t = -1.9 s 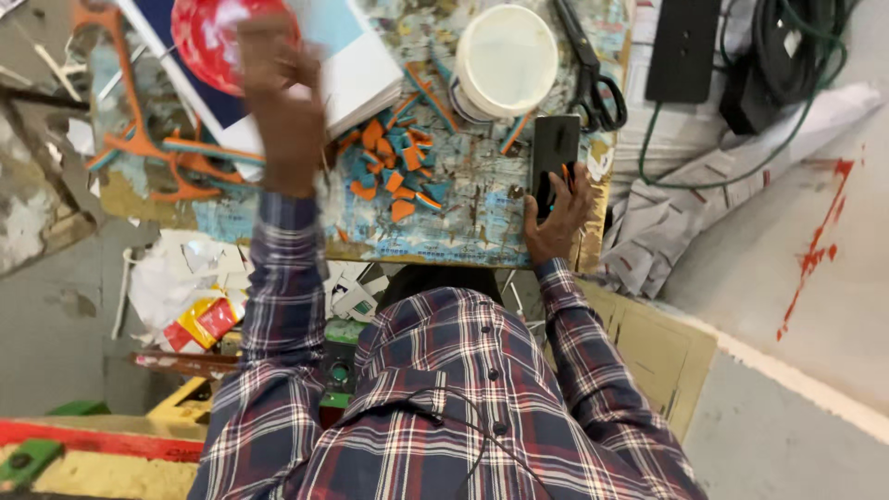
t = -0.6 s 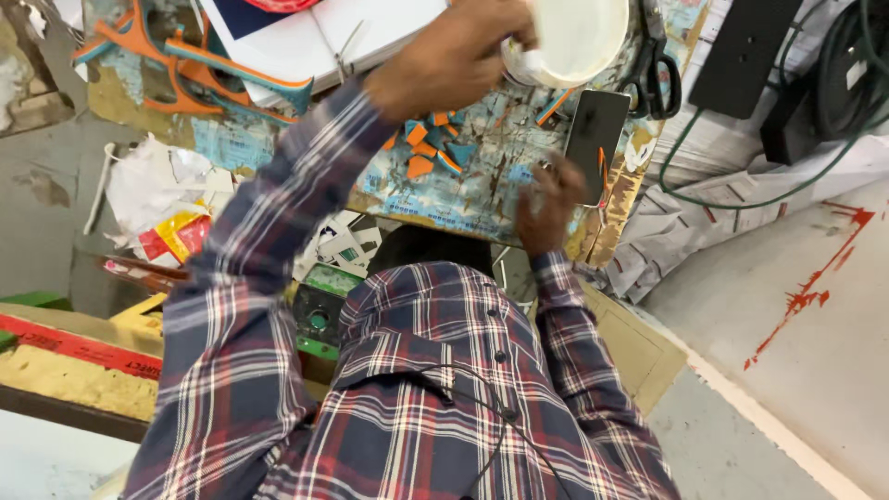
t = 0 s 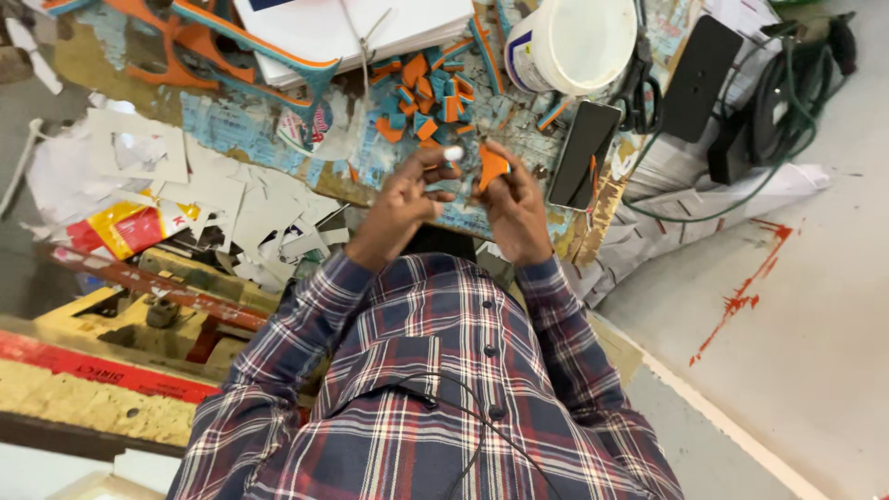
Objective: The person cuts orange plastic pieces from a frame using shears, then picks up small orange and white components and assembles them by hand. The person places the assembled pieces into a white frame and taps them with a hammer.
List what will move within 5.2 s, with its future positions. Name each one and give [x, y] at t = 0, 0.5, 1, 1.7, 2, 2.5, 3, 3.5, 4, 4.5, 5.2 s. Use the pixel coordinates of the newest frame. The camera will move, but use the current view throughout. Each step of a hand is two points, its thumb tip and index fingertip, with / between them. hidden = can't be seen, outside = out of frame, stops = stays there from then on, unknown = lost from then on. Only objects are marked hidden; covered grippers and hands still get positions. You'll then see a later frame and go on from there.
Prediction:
small flared orange foam piece: [490, 167] [505, 189] [511, 192] [510, 195] [512, 192] [376, 150] [359, 151] stops
small orange foam wedge: [429, 144] [429, 144] [429, 144] [429, 144] [429, 144] [429, 144] [429, 144] [429, 144] [429, 144] [429, 144] [436, 162]
long blue and orange foam offcut: [264, 46] [264, 46] [264, 46] [264, 46] [264, 46] [264, 46] [264, 75] [266, 66] hidden hidden [164, 13]
left hand: [438, 210]/[453, 154] [473, 219]/[511, 175] [466, 226]/[511, 198] [469, 229]/[518, 189] [490, 234]/[502, 172] [377, 172]/[360, 122] [246, 124]/[172, 94] [298, 136]/[269, 112] [107, 2]/outside [166, 7]/outside [432, 170]/[441, 113]
right hand: [490, 184]/[492, 146] [516, 200]/[500, 183] [526, 205]/[509, 180] [522, 207]/[506, 191] [528, 207]/[510, 176] [491, 196]/[485, 164] [505, 194]/[499, 169] [508, 194]/[501, 171] [512, 193]/[506, 170] [518, 195]/[514, 173] [522, 196]/[517, 178]

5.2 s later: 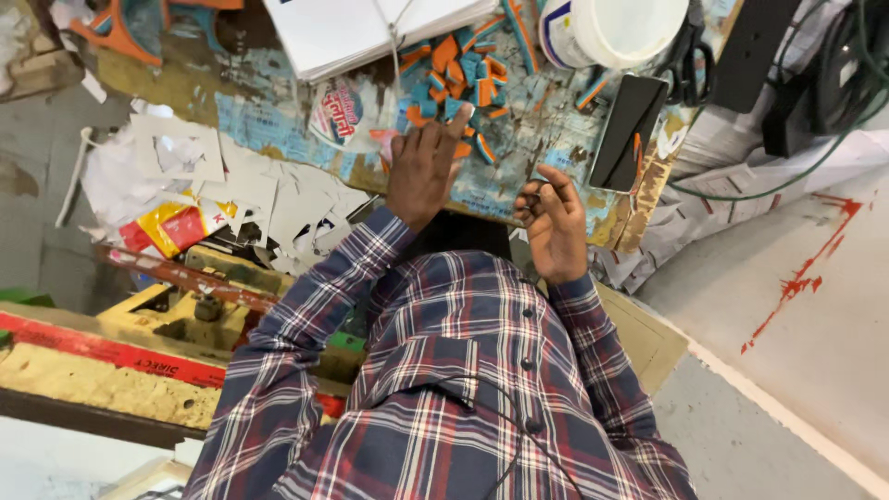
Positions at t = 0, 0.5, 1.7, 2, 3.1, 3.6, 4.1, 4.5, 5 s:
small orange foam wedge: [460, 150] [523, 182] [560, 194] [561, 194] [310, 109] [321, 107] stops
small notched orange foam piece: [415, 115] [415, 115] [415, 115] [415, 115] [415, 115] [447, 128] [487, 144] [529, 188] [538, 194]
left hand: [456, 158]/[465, 99] [523, 205]/[530, 150] [510, 205]/[564, 207] [502, 212]/[560, 202] [367, 125]/[344, 88] [422, 122]/[420, 76] [489, 168]/[476, 103] [518, 204]/[533, 163] [523, 215]/[553, 178]
right hand: [549, 184]/[544, 165] [542, 193]/[529, 170] [580, 199]/[562, 178] [582, 197]/[565, 176] [551, 173]/[543, 158] [557, 175]/[551, 160] [541, 184]/[527, 161] [555, 205]/[536, 162] [556, 213]/[549, 165]

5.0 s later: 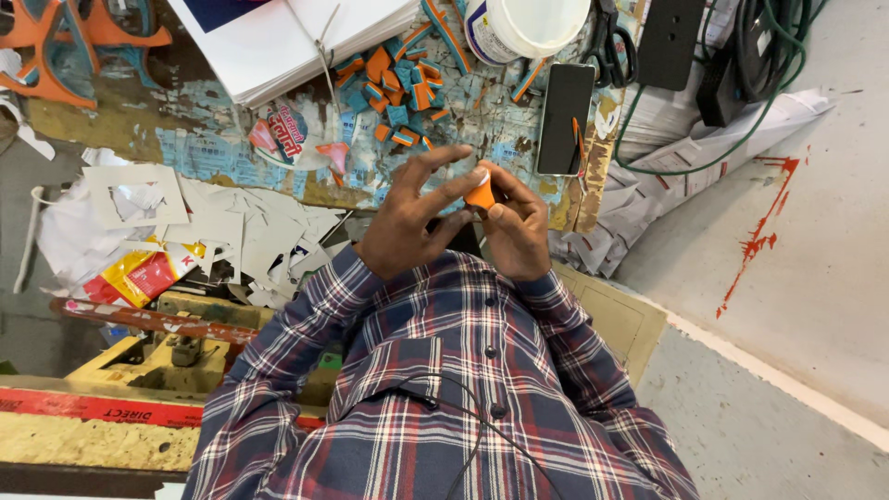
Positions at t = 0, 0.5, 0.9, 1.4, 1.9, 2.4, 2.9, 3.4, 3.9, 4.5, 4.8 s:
small notched orange foam piece: [479, 193] [484, 187] [480, 194] [487, 192] [451, 200] [201, 143] stops
small triangular orange foam piece: hidden hidden hidden hidden hidden hidden hidden [457, 190] [493, 185] [499, 194] [492, 189]
left hand: [463, 214]/[481, 174] [438, 190]/[472, 180] [432, 200]/[481, 178] [433, 212]/[471, 194] [434, 226]/[427, 171] [222, 146]/[140, 104] [410, 131]/[393, 80] [437, 185]/[424, 132] [445, 212]/[487, 177] [440, 202]/[487, 186] [454, 218]/[463, 178]
right hand: [495, 209]/[484, 164] [502, 207]/[488, 163] [502, 209]/[482, 164] [507, 203]/[483, 166] [466, 211]/[459, 172] [491, 182]/[478, 166] [490, 183]/[478, 169] [474, 199]/[463, 163] [501, 198]/[508, 172] [512, 200]/[520, 186] [504, 202]/[513, 178]

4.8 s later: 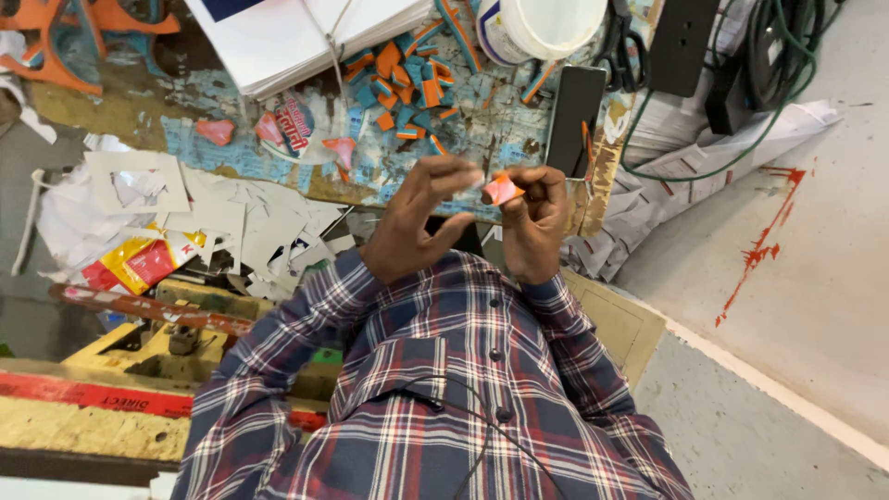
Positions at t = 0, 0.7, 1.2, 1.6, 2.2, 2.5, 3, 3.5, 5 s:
small triangular orange foam piece: [501, 189] [157, 133] stops
small orange foam block: [388, 57] [388, 57] [388, 57] [412, 86] [454, 136] [477, 164] [505, 176] [507, 181] [438, 190]
left hand: [467, 218]/[479, 178] [150, 135]/[82, 123] [368, 117]/[397, 78] [369, 70]/[403, 33] [373, 75]/[396, 20] [451, 185]/[467, 159] [468, 190]/[503, 160] [457, 197]/[496, 185] [435, 212]/[419, 157]
right hand: [517, 204]/[526, 180] [468, 194]/[473, 165] [476, 191]/[477, 166] [489, 190]/[487, 168] [480, 186]/[472, 169] [497, 181]/[487, 146] [517, 199]/[513, 148] [521, 204]/[516, 157] [479, 206]/[468, 170]

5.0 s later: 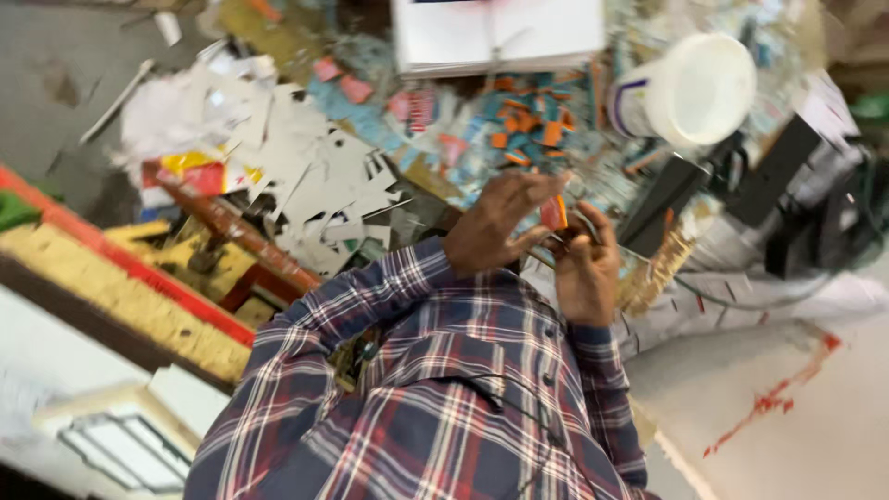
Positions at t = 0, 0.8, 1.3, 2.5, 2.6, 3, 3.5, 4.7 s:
small orange foam block: [554, 212] [454, 155] [400, 125] stops
left hand: [537, 232]/[552, 178] [399, 137]/[373, 81] [560, 136]/[591, 91] [698, 100]/[694, 95] [681, 99]/[679, 104] [457, 143]/[460, 106] [417, 136]/[416, 99] [543, 236]/[589, 206]
right hand: [581, 241]/[578, 207] [561, 227]/[566, 205] [579, 226]/[581, 210] [635, 269]/[625, 253] [629, 269]/[617, 255] [575, 220]/[578, 207] [531, 118]/[551, 89] [601, 219]/[594, 187]

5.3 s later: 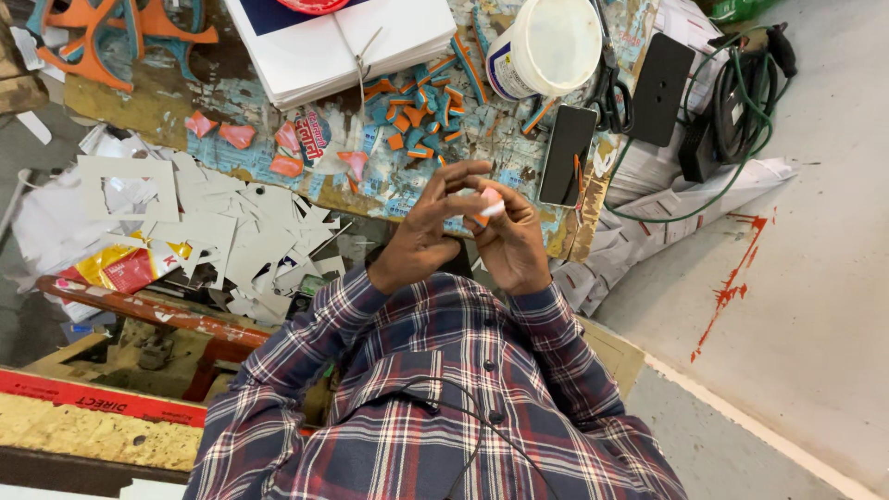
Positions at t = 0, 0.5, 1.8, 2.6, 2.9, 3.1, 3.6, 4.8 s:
small rectangular orange foam piece: [486, 207] [443, 199] [330, 132] stops
small orange and blue foam block: hidden hidden [462, 182] [474, 208] [482, 204] [491, 196] [487, 204] [476, 208]
left hand: [451, 247]/[492, 210] [442, 219]/[425, 170] [453, 188]/[440, 142] [452, 210]/[472, 195] [448, 224]/[481, 195] [453, 223]/[480, 205] [446, 230]/[466, 210] [437, 242]/[449, 174]
right hand: [499, 208]/[486, 186] [456, 201]/[452, 180] [479, 201]/[475, 175] [495, 206]/[477, 193] [502, 202]/[482, 193] [510, 195]/[488, 186] [501, 202]/[484, 192] [491, 209]/[477, 191]

